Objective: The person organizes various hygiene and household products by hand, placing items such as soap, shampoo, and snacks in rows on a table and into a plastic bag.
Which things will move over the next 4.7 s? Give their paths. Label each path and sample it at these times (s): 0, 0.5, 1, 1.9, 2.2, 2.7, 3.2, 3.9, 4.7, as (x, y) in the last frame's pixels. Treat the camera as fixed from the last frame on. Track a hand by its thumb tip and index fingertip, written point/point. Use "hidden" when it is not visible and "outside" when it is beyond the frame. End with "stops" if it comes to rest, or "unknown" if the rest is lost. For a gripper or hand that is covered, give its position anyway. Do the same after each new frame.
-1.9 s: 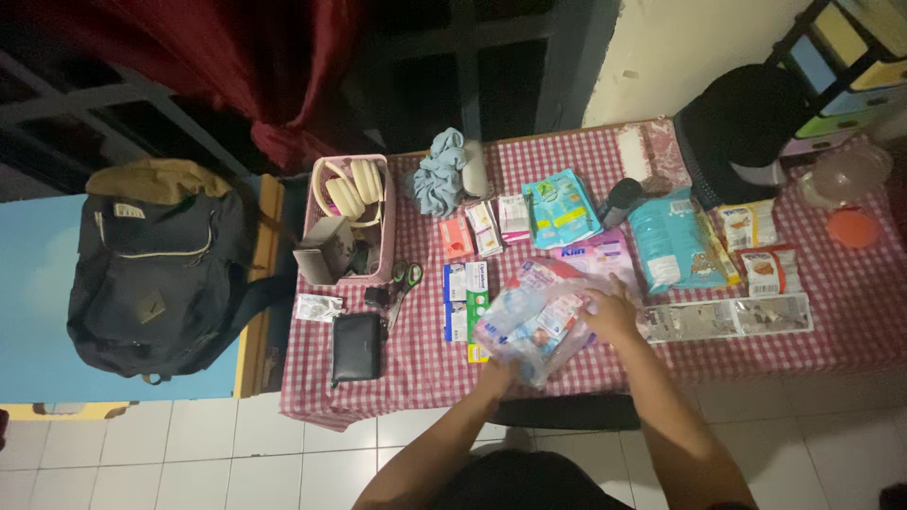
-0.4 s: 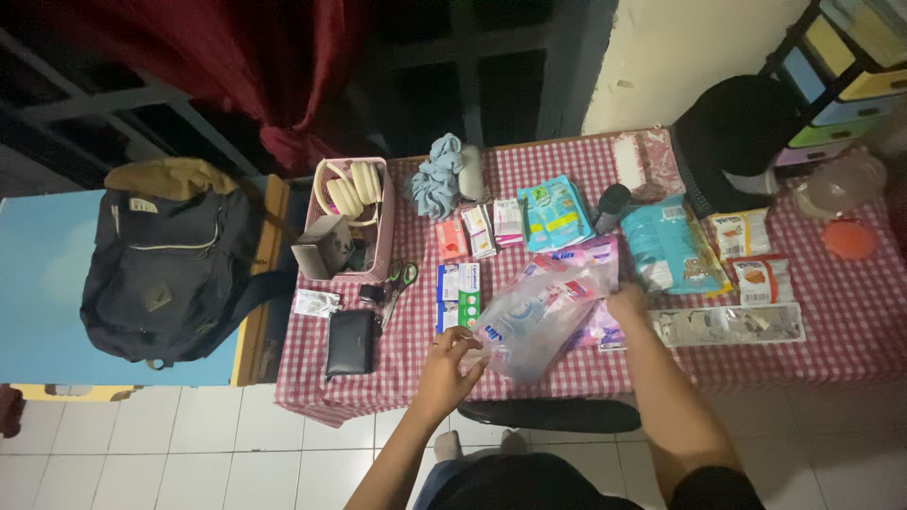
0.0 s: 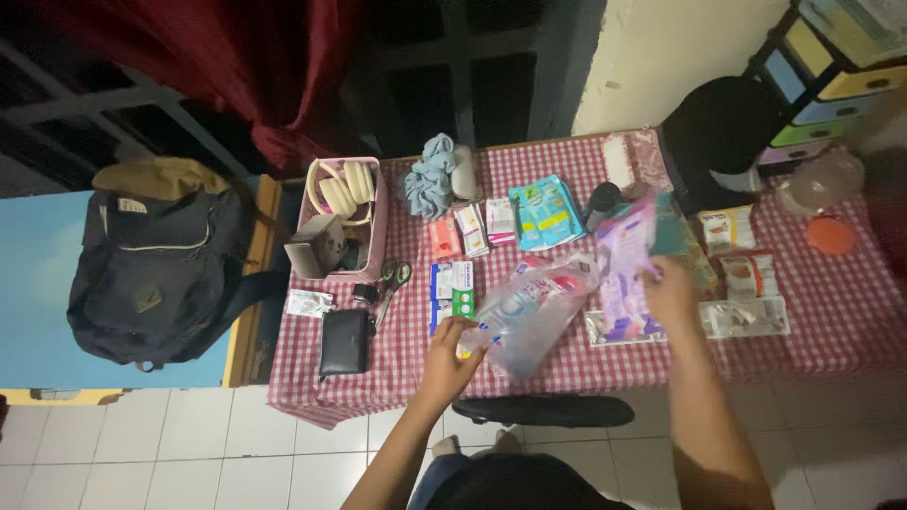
translucent plastic bag: (533, 315) (515, 322) (498, 330) (526, 308) (539, 313) (536, 306) (542, 316) (568, 297) (552, 288)
pink detergent pouch: (628, 272) (555, 298) (530, 332) (547, 357) (550, 319) (536, 317) (538, 316) hidden hidden
left hand: (483, 346)/(474, 326) (515, 296)/(518, 277) (478, 294)/(487, 279) (488, 359)/(485, 299) (498, 366)/(497, 302) (519, 359)/(506, 297) (517, 352)/(517, 301) (505, 283)/(502, 270) (487, 290)/(498, 272)
right hand: (640, 268)/(648, 259) (599, 304)/(595, 282) (542, 317)/(525, 304) (554, 345)/(551, 350) (566, 299)/(562, 297) (537, 289)/(541, 276) (549, 296)/(549, 278) (627, 249)/(630, 236) (551, 302)/(550, 280)

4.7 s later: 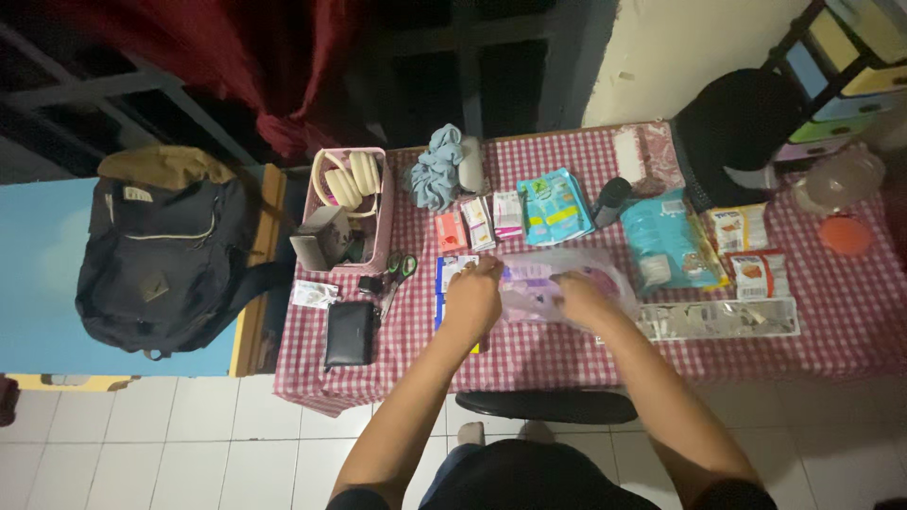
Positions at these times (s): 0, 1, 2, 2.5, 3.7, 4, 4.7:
translucent plastic bag: (556, 286) (558, 284) (543, 279) (543, 295) (543, 295) (532, 297) (562, 291)
teal and green refill pouch: (554, 207) (554, 207) (549, 205) (567, 193) (585, 286) (602, 309) (564, 312)
left hand: (488, 287)/(500, 268) (508, 313)/(526, 288) (491, 314)/(505, 290) (513, 266)/(503, 242) (532, 279)/(512, 238) (483, 299)/(467, 271) (503, 285)/(514, 267)
right hand: (554, 298)/(554, 276) (556, 235)/(573, 210) (550, 231)/(565, 203) (567, 219)/(591, 187) (593, 300)/(578, 279) (603, 294)/(574, 289) (559, 297)/(546, 299)

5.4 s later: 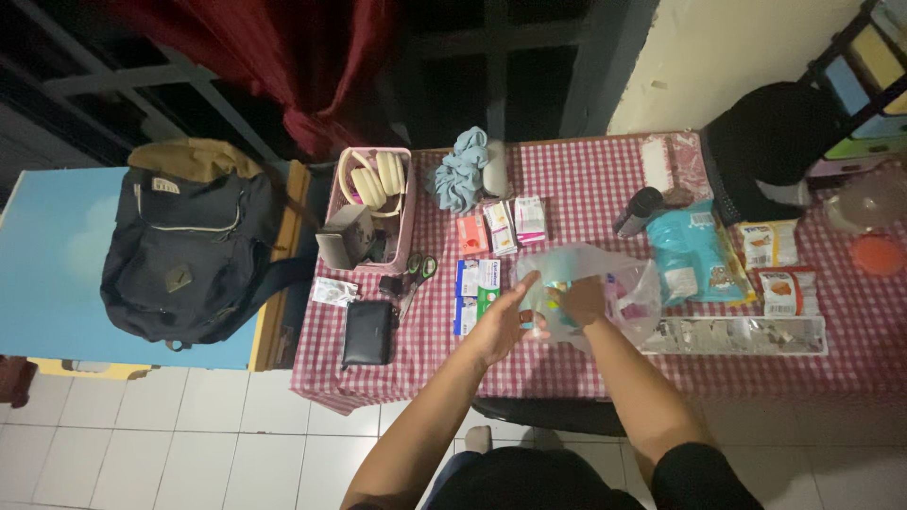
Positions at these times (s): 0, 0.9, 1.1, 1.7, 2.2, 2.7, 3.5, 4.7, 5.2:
blue and white soap box: (465, 317) (469, 315) (470, 314) (462, 316) (526, 295) hidden hidden hidden hidden
left hand: (522, 289)/(539, 276) (501, 290)/(501, 270) (474, 299)/(459, 291) (462, 314)/(452, 308) (524, 308)/(525, 277) (593, 295)/(601, 280) (599, 294)/(600, 272) (489, 294)/(481, 282) (472, 294)/(477, 289)
right hand: (544, 288)/(567, 263) (556, 305)/(552, 283) (566, 324)/(577, 300) (582, 352)/(592, 328) (624, 306)/(653, 285) (645, 308)/(662, 290) (652, 316)/(667, 289) (556, 332)/(573, 292) (549, 351)/(571, 315)

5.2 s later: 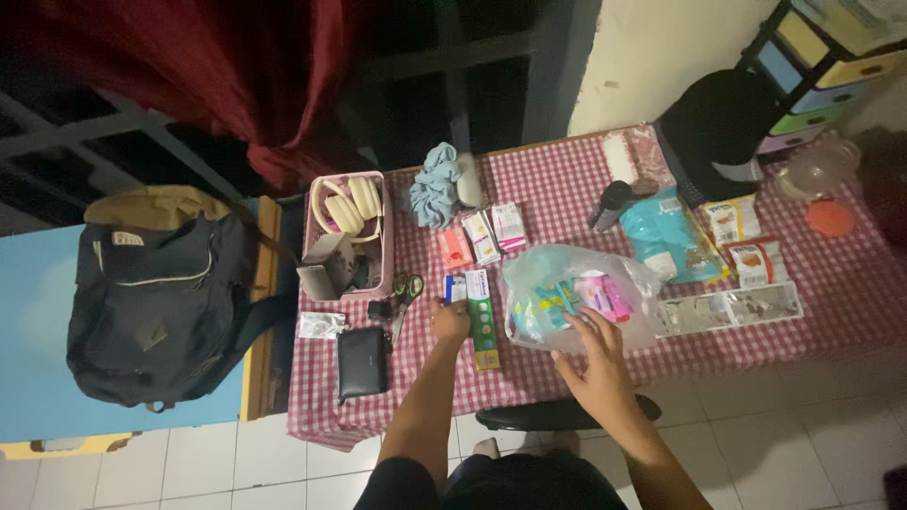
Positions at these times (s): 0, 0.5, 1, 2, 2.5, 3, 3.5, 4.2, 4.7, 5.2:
blue and white soap box: (455, 289) (436, 294) (589, 295) (588, 286) (601, 284) (601, 284) (601, 284) (601, 284) (601, 284) hidden
green toothpaste box: (482, 319) (482, 319) (482, 319) (482, 319) (482, 319) (487, 310) (475, 311) (542, 263) (585, 345) (574, 281)
left hand: (463, 306)/(467, 301) (443, 302)/(440, 306) (580, 313)/(582, 292) (590, 311)/(591, 297) (569, 305)/(577, 285) (507, 331)/(467, 317) (488, 340)/(462, 337) (537, 332)/(501, 307) (514, 304)/(500, 298) (529, 294)/(539, 289)
right hand: (555, 354)/(571, 314) (613, 329)/(627, 293) (630, 301)/(648, 277) (628, 316)/(641, 287) (609, 316)/(622, 280) (541, 340)/(545, 300) (498, 393)/(497, 357) (553, 307)/(573, 263) (598, 340)/(582, 337) (579, 288)/(577, 286)

